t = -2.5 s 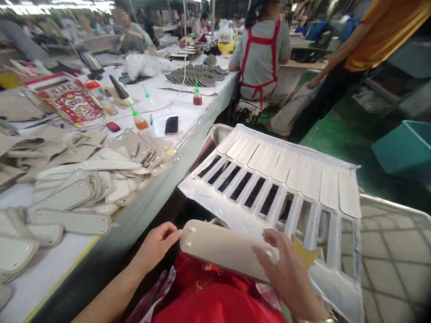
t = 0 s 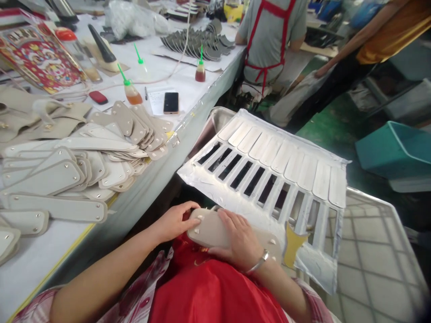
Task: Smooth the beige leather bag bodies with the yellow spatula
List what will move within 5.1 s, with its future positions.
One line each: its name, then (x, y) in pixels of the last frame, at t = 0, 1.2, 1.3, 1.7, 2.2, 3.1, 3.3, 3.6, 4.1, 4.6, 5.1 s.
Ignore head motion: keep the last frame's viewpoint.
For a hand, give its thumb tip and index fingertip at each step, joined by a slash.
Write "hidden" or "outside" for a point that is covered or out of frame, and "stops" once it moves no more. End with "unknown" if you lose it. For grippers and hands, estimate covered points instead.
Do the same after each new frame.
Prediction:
beige leather panel with metal studs: (234, 236) (239, 243) (232, 239) (237, 238) (248, 242) (239, 238) stops
left hand: (200, 221)/(201, 212) (225, 258)/(229, 220) (244, 265)/(245, 224) (248, 262)/(256, 227) (238, 258)/(239, 223) (235, 255)/(241, 223) (242, 259)/(250, 226) (275, 268)/(280, 239) (275, 266)/(281, 238) stops
right hand: (212, 250)/(218, 214) (291, 256)/(294, 255) (288, 257)/(291, 265) (283, 254)/(286, 263) (299, 257)/(305, 270) (282, 251)/(286, 262) (282, 252)/(287, 262) (283, 254)/(287, 263) (282, 255)/(289, 264) (280, 254)/(290, 264) (284, 256)/(289, 266)

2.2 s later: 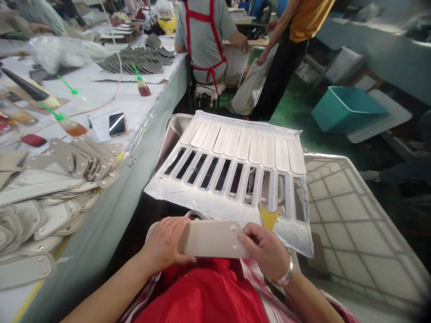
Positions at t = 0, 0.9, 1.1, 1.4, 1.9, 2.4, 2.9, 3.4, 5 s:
beige leather panel with metal studs: (197, 240) (196, 237) (193, 240) (192, 240) (195, 239) (194, 240) (194, 239) (194, 238) (183, 239)
left hand: (195, 259)/(192, 223) (194, 256)/(195, 222) (202, 257)/(204, 222) (235, 255)/(235, 224) (234, 253)/(236, 223) (234, 254)/(235, 224) (234, 252)/(236, 223) (232, 244)/(234, 223) (143, 236)/(136, 242)
right hand: (239, 237)/(247, 248) (238, 235)/(245, 244) (240, 236)/(245, 245) (241, 238)/(245, 245) (240, 239)/(247, 245) (239, 239)/(249, 245) (241, 240)/(248, 247) (242, 241)/(247, 246) (147, 257)/(153, 222)

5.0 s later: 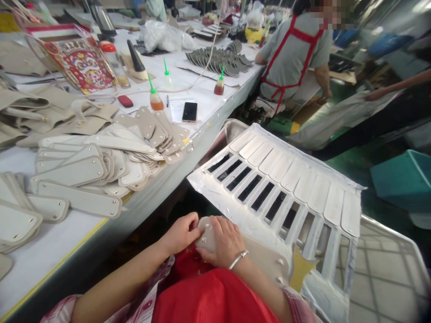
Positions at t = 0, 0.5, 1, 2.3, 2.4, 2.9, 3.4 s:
beige leather panel with metal studs: (241, 252) (242, 253) (249, 261) (245, 257) (245, 255) (244, 253) (244, 265)
left hand: (202, 229)/(195, 230) (203, 230)/(196, 231) (227, 276)/(239, 237) (229, 274)/(240, 265) (230, 271)/(240, 263) (223, 266)/(237, 258) (219, 275)/(230, 266)
right hand: (200, 249)/(210, 218) (249, 262)/(238, 250) (268, 282)/(262, 250) (275, 304)/(275, 277) (263, 297)/(264, 271) (247, 274)/(239, 256) (261, 299)/(265, 276)

